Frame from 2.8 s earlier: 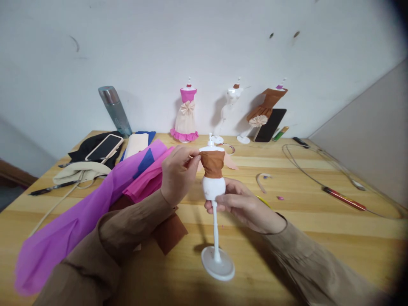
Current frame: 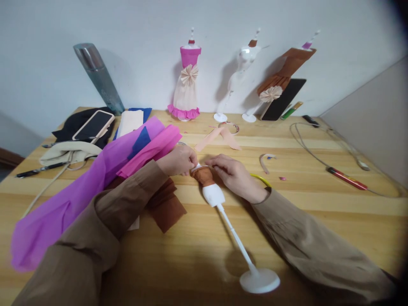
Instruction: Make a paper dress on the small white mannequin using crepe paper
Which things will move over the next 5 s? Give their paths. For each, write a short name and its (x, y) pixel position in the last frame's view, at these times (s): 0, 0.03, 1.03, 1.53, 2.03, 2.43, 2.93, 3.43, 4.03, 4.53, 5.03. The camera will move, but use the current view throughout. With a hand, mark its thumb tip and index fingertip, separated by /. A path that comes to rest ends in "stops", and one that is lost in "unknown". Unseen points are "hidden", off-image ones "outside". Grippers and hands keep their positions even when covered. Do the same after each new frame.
left hand: (191, 166)/(197, 169) (191, 167)/(197, 170) (197, 172)/(194, 174) (196, 172)/(193, 176) (196, 176)/(192, 181) (196, 169)/(199, 171) (198, 173)/(199, 171) (197, 173)/(198, 172) (202, 169)/(201, 173) stops

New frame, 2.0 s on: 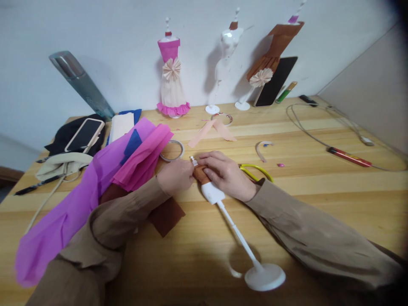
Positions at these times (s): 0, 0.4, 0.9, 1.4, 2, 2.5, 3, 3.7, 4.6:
left hand: (190, 173)/(187, 179) (190, 167)/(194, 168) (193, 170)/(193, 168) (192, 170)/(192, 169) (196, 166)/(195, 170) (197, 166)/(194, 171) (198, 164)/(192, 171) (200, 165)/(192, 171) (194, 175)/(193, 172)
right hand: (206, 167)/(195, 166) (208, 165)/(197, 165) (207, 164)/(196, 166) (207, 164)/(196, 166) (207, 164)/(196, 165) (205, 165)/(195, 166) (205, 165)/(195, 166) (205, 164)/(195, 165) (211, 161)/(201, 163)

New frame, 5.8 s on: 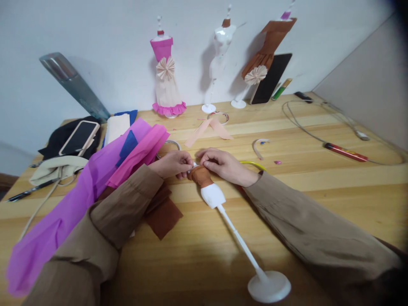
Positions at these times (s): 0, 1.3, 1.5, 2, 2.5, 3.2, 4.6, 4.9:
small white mannequin on a stand: (214, 198) (210, 158) (203, 159) (210, 171) (213, 173) (206, 171) (203, 169) (203, 167)
brown crepe paper bodice piece: (201, 177) (199, 130) (199, 131) (213, 143) (219, 149) (224, 155) (221, 150) (222, 149)
left hand: (193, 169)/(192, 167) (222, 154)/(222, 140) (217, 160)/(215, 139) (224, 172)/(224, 161) (228, 178)/(225, 169) (228, 183)/(224, 147) (219, 173)/(210, 135) (220, 178)/(211, 141)
right hand: (203, 163)/(202, 168) (212, 151)/(228, 160) (210, 159)/(224, 167) (248, 118)/(224, 112) (248, 131)/(254, 147) (250, 147)/(257, 152) (251, 148)/(258, 166) (277, 130)/(274, 131)

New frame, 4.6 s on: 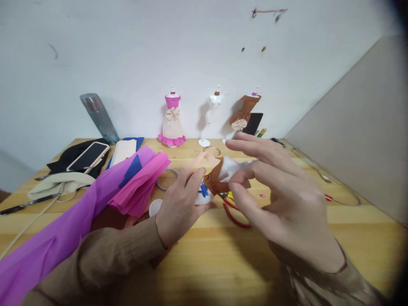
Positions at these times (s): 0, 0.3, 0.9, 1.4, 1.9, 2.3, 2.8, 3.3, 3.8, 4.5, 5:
small white mannequin on a stand: (201, 195) (201, 193) (205, 197) (206, 196) (204, 196) (205, 197) (207, 197) (209, 199) (198, 198) (200, 196) (199, 194)
brown crepe paper bodice piece: (215, 180) (216, 180) (219, 174) (219, 173) (212, 169) (213, 169) (216, 172) (220, 174) (207, 169) (205, 168) (204, 165)
left hand: (214, 199)/(208, 168) (214, 204)/(208, 172) (224, 208)/(216, 179) (210, 193)/(219, 185) (203, 184)/(218, 188) (203, 183)/(218, 188) (210, 190)/(219, 189) (213, 194)/(219, 191) (191, 174)/(209, 204) (193, 170)/(214, 188) (192, 169)/(212, 186)
right hand: (233, 181)/(237, 193) (245, 172)/(242, 173) (242, 163)/(239, 161) (237, 166)/(232, 169) (231, 168)/(228, 161) (232, 165)/(226, 166) (231, 167)/(229, 168) (236, 165)/(240, 173) (223, 169)/(222, 159) (211, 173)/(211, 172) (208, 176)/(209, 172)

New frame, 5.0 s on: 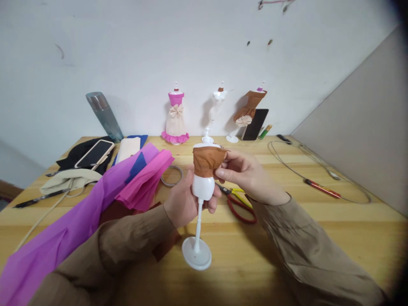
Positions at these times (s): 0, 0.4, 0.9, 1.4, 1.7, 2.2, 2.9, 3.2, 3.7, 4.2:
small white mannequin on a stand: (203, 190) (204, 189) (207, 188) (207, 182) (207, 184) (207, 180) (213, 196) (207, 215) (212, 218) (209, 215)
brown crepe paper bodice piece: (208, 161) (209, 161) (216, 164) (224, 164) (222, 166) (223, 162) (210, 164) (198, 190) (200, 195) (200, 193)
dark blue crepe paper piece: (136, 166) (136, 166) (136, 166) (140, 163) (141, 161) (130, 137) (177, 159) (170, 172) (180, 177) (178, 179)
left hand: (196, 165)/(215, 182) (196, 168)/(216, 179) (209, 177)/(217, 167) (153, 161)/(152, 164) (144, 169)/(135, 170) (133, 148)/(130, 147) (189, 159)/(189, 162) (178, 173)/(178, 175) (192, 180)/(189, 182) (190, 184)/(186, 182)
right hand: (212, 172)/(213, 167) (214, 173)/(214, 171) (215, 176)/(213, 167) (207, 180)/(205, 173) (205, 180)/(205, 179) (205, 177)/(204, 171) (207, 183)/(205, 174) (194, 203)/(204, 201) (201, 194)/(206, 202) (202, 190)/(211, 196)

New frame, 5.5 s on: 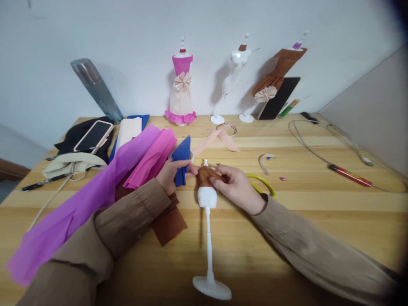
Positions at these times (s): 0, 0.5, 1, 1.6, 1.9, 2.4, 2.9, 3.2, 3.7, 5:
small white mannequin on a stand: (207, 200) (205, 200) (207, 200) (206, 200) (200, 203) (201, 195) (206, 188) (207, 186) (212, 184) (211, 185)
brown crepe paper bodice piece: (207, 177) (207, 177) (210, 182) (210, 178) (206, 183) (194, 173) (195, 166) (192, 164) (192, 152) (187, 174)
dark blue crepe paper piece: (181, 157) (186, 155) (210, 166) (192, 155) (198, 165) (190, 159) (188, 159) (185, 157) (174, 147) (168, 133)
left hand: (192, 161)/(191, 161) (197, 160)/(196, 166) (209, 172)/(204, 174) (197, 163)/(194, 170) (212, 175)/(204, 179) (200, 170)/(197, 172) (204, 165)/(196, 171) (199, 167)/(192, 172) (191, 156)/(181, 161) (191, 144)/(175, 156)
right hand: (211, 178)/(219, 184) (209, 178)/(219, 186) (212, 165)/(218, 170) (210, 181)/(215, 185) (198, 192)/(195, 195) (195, 189)/(206, 191) (199, 181)/(213, 180) (200, 177)/(214, 178) (207, 177)/(210, 177) (213, 175)/(204, 179)

